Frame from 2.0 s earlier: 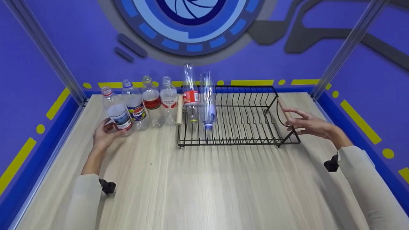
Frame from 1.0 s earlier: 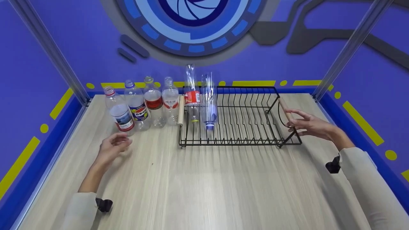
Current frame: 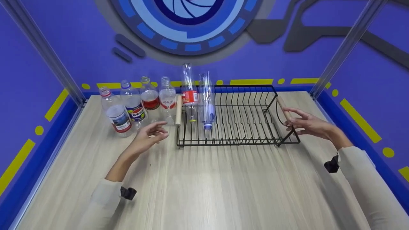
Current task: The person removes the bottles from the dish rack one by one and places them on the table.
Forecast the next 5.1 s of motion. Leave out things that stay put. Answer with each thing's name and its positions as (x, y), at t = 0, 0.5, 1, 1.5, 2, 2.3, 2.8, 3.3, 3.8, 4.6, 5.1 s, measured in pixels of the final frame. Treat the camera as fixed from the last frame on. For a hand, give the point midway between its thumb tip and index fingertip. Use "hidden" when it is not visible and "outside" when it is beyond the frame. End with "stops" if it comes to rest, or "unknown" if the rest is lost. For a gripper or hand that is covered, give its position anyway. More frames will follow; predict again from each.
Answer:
clear bluish Ganten water bottle: (206, 100) (206, 100) (206, 100) (206, 100) (206, 100) (206, 100) (206, 100) (206, 100) (207, 101) (210, 101) (222, 100)
left hand: (170, 131) (182, 124) stops
right hand: (289, 117) (289, 117) (289, 117) (294, 102) (271, 93) (253, 95) (228, 104) (218, 105) (213, 106) (219, 104) (231, 103)

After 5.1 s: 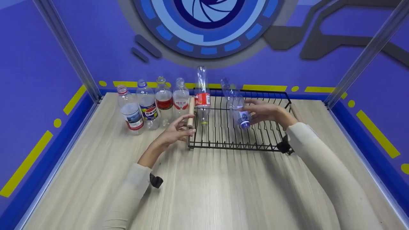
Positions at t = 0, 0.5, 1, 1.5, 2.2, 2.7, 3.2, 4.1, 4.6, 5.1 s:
clear bluish Ganten water bottle: (235, 103) (246, 98) (240, 104) (237, 116) (238, 125) (239, 128) (234, 136) (228, 137) stops
left hand: (196, 126) (196, 125) (196, 125) (196, 125) (196, 126) (192, 121) (211, 135) (212, 142) stops
right hand: (244, 108) (254, 108) (255, 113) (255, 121) (256, 127) (257, 131) (252, 137) (251, 137) (255, 135) (258, 132)

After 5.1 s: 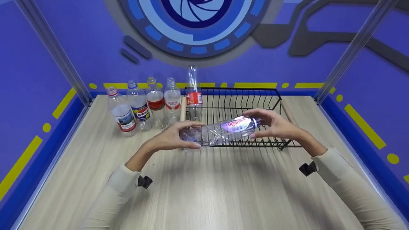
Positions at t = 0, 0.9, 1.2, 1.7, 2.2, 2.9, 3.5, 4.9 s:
clear bluish Ganten water bottle: (219, 132) (189, 104) (172, 95) (151, 91) (144, 92) (107, 93) (90, 96) (96, 118)
left hand: (205, 138) (177, 120) (168, 117) (161, 115) (152, 112) (126, 109) (107, 110) (107, 129)
right hand: (249, 129) (280, 117) (287, 115) (291, 116) stops

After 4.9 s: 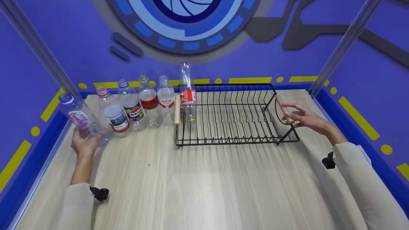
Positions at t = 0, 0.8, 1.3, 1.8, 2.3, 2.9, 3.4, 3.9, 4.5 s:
clear bluish Ganten water bottle: (85, 120) (93, 120) stops
left hand: (98, 131) (103, 131) (103, 131) (98, 138) (104, 146) (137, 142) (162, 136) (179, 128) (182, 128)

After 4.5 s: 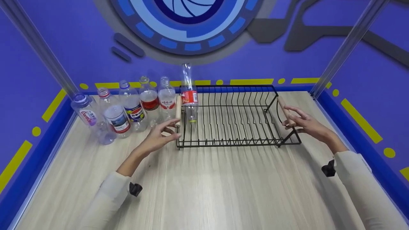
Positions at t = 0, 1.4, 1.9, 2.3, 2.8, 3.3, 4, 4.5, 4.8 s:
clear Coca-Cola bottle with red label and yellow neck ring: (189, 94) (189, 94) (189, 94) (189, 94) (189, 93) (191, 95) (216, 92) (234, 92) (234, 98)
right hand: (289, 114) (252, 94) (214, 103) (199, 101) (195, 102) (197, 106) (223, 100) (245, 100) (250, 103)

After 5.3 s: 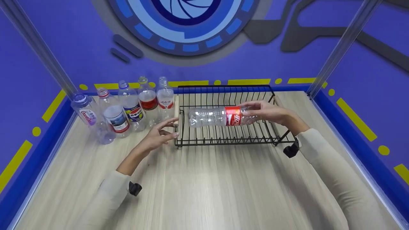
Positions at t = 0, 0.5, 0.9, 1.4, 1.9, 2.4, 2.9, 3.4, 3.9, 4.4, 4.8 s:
clear Coca-Cola bottle with red label and yellow neck ring: (225, 116) (223, 119) (219, 123) (213, 130) (215, 131) (197, 119) (169, 101) (150, 96) (142, 102) (126, 109) (113, 112)
left hand: (180, 129) (181, 129) (191, 128) (199, 138) (199, 138) (184, 130) (165, 121) (154, 120) (147, 122) (137, 125) (127, 129)
right hand: (243, 114) (241, 116) (237, 119) (231, 124) (240, 114) (267, 107) (281, 106) (287, 106) (285, 113) stops

